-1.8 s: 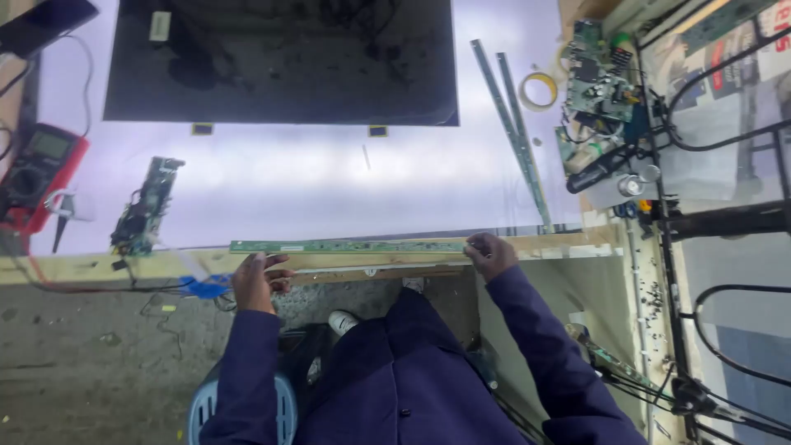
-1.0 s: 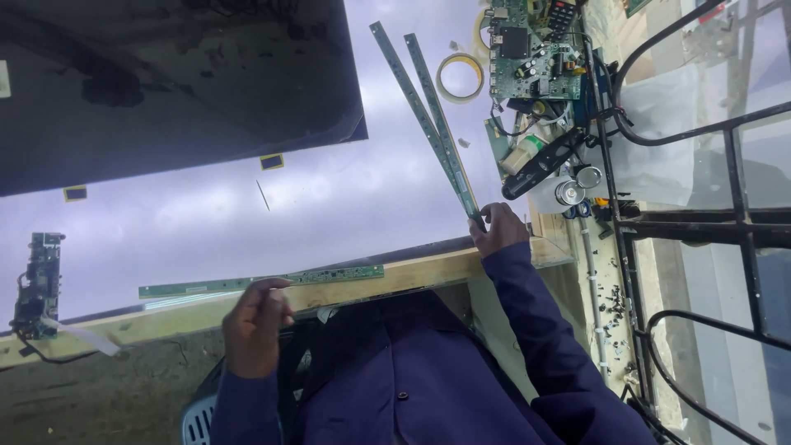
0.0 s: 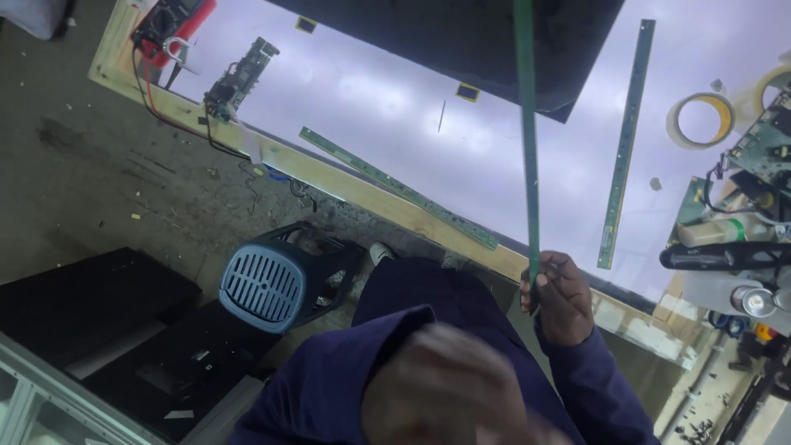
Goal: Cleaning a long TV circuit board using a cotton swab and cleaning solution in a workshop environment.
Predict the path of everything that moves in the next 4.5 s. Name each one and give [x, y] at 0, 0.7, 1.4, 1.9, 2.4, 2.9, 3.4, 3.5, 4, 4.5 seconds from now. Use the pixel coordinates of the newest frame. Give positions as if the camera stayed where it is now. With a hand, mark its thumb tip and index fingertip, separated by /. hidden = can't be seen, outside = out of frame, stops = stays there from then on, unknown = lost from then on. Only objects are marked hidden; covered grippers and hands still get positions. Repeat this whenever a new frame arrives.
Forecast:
long green circuit board with chips: [398, 188] [398, 188] [386, 178] [386, 171] [385, 171] [382, 169] [376, 171] [374, 170] [367, 169] [367, 170]
long dark green circuit strip: [529, 148] [347, 238] [417, 195] [400, 192] [398, 192] [396, 188] [396, 182] [397, 181] [400, 184] [402, 174]
left hand: [467, 335]/[513, 330] [403, 268]/[405, 296] [397, 211]/[394, 179] [394, 176]/[385, 160] [393, 175]/[386, 161] [393, 174]/[387, 162] [395, 174]/[388, 161] stops
right hand: [542, 281]/[541, 263] [375, 238]/[369, 203] [451, 238]/[437, 220] [441, 230]/[419, 221] [437, 235]/[419, 224] [434, 234]/[418, 222] [431, 234]/[419, 220] [432, 234]/[418, 220] [421, 250]/[425, 231] [425, 235]/[427, 222]

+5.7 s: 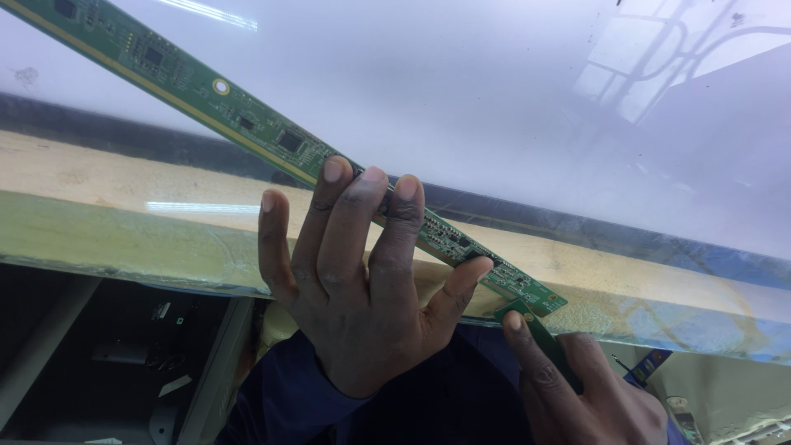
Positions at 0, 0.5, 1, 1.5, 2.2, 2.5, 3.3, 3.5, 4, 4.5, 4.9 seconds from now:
long green circuit board with chips: [282, 138] [278, 137] [273, 136] [274, 134] [273, 139] [275, 138] [270, 139] [268, 135] [176, 181] hidden [126, 367]
long dark green circuit strip: [550, 349] [539, 342] [526, 336] [518, 330] [526, 333] [523, 333] [525, 337] [513, 332] outside outside outside
left hand: [487, 264]/[410, 188] [485, 262]/[408, 189] [479, 262]/[407, 188] [481, 258]/[407, 187] [485, 260]/[412, 188] [482, 261]/[413, 188] [479, 260]/[411, 186] [475, 258]/[411, 182] [389, 292]/[435, 311] unknown
right hand: [552, 351]/[521, 315] [548, 345]/[509, 308] [533, 336]/[494, 298] [527, 337]/[487, 297] [531, 339]/[493, 296] [527, 329]/[488, 296] [534, 336]/[482, 301] [530, 340]/[469, 308] outside outside outside

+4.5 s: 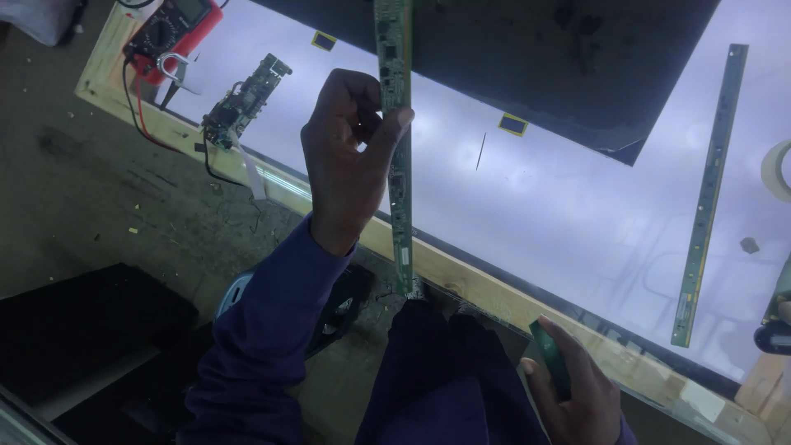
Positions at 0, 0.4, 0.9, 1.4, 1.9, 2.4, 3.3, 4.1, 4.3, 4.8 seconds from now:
long green circuit board with chips: [395, 111] [371, 191] [374, 192] [388, 201] [390, 201] [389, 199] [391, 199] [388, 193] stops
long dark green circuit strip: [552, 361] [456, 303] [450, 264] [447, 270] [444, 264] [444, 262] [440, 255] stops
left hand: [411, 115]/[386, 118] [353, 146]/[338, 154] [416, 259]/[405, 227] [416, 246]/[406, 218] stops
right hand: [525, 365]/[544, 326] [462, 301]/[445, 272] [450, 269]/[445, 254] [447, 279]/[437, 265] [446, 274]/[431, 260] [445, 272]/[430, 257] [444, 265]/[425, 249] [437, 261]/[421, 243] [441, 258]/[422, 243] [441, 253]/[422, 240]

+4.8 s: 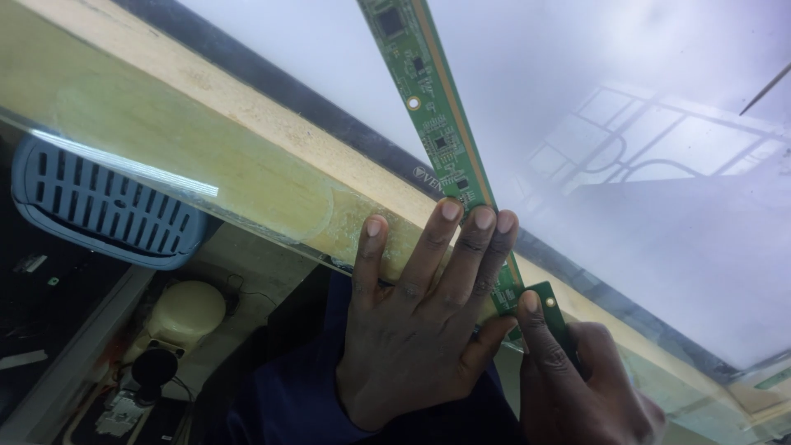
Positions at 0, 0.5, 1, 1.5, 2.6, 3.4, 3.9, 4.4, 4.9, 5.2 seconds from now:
long dark green circuit strip: [555, 324] [550, 316] [569, 351] [556, 331] [553, 319] [548, 311] [547, 307] [549, 305] [549, 316] [549, 303]
right hand: [550, 310]/[522, 288] [545, 302]/[520, 281] [563, 360]/[561, 323] [544, 337]/[540, 319] [548, 323]/[533, 301] [548, 312]/[526, 284] [551, 312]/[524, 282] [550, 311]/[527, 286] [549, 309]/[526, 287] [549, 304]/[525, 288]

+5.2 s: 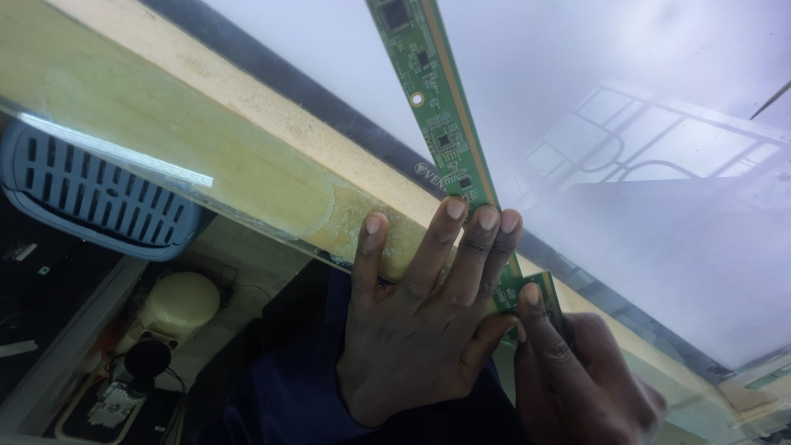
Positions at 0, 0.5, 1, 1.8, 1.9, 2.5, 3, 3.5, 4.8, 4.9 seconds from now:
long dark green circuit strip: [550, 310] [559, 325] [566, 331] [567, 328] [567, 322] [567, 351] [567, 338] [569, 336] [562, 322] [564, 331]
left hand: [516, 319]/[513, 228] [528, 322]/[517, 225] [539, 320]/[518, 225] [540, 321]/[519, 225] [543, 320]/[520, 224] [548, 320]/[519, 223] [548, 320]/[520, 223] [548, 319]/[520, 223] [544, 316]/[521, 221] [541, 317]/[523, 223]
right hand: [550, 311]/[526, 296] [556, 321]/[537, 299] [563, 329]/[547, 300] [566, 322]/[550, 300] [569, 327]/[552, 303] [562, 345]/[550, 320] [563, 349]/[554, 319] [570, 349]/[554, 315] [562, 331]/[547, 304] [564, 333]/[548, 303]

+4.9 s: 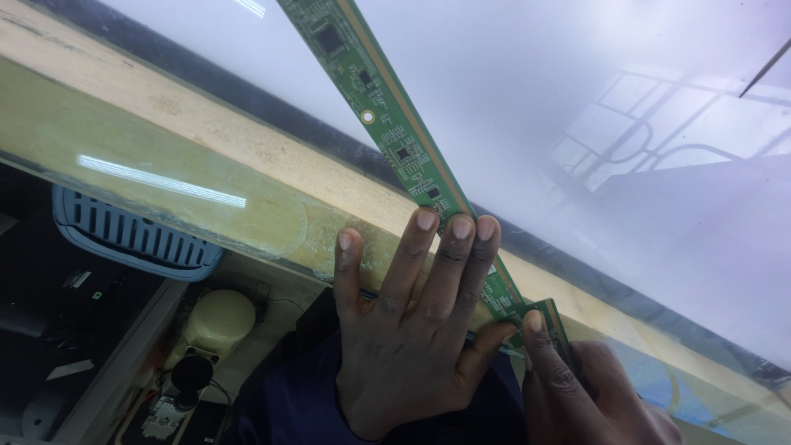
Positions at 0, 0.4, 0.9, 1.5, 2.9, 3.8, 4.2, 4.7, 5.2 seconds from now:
long green circuit board with chips: [387, 111] [382, 105] [382, 104] [394, 119] [396, 129] [392, 124] [395, 118] [395, 116] [390, 113]
long dark green circuit strip: [555, 335] [551, 317] [551, 325] [558, 337] [566, 341] [564, 341] [553, 325] [547, 317] [548, 313]
left hand: [518, 323]/[491, 227] [513, 320]/[489, 226] [509, 319]/[488, 225] [520, 325]/[491, 226] [519, 331]/[493, 228] [515, 330]/[491, 227] [510, 325]/[488, 226] [505, 324]/[488, 226] [501, 320]/[486, 225]
right hand: [558, 337]/[533, 307] [560, 329]/[527, 298] [558, 326]/[525, 293] [559, 341]/[537, 314] [578, 351]/[544, 327] [566, 339]/[538, 319] [557, 323]/[523, 303] [546, 314]/[519, 292] [557, 317]/[520, 291]

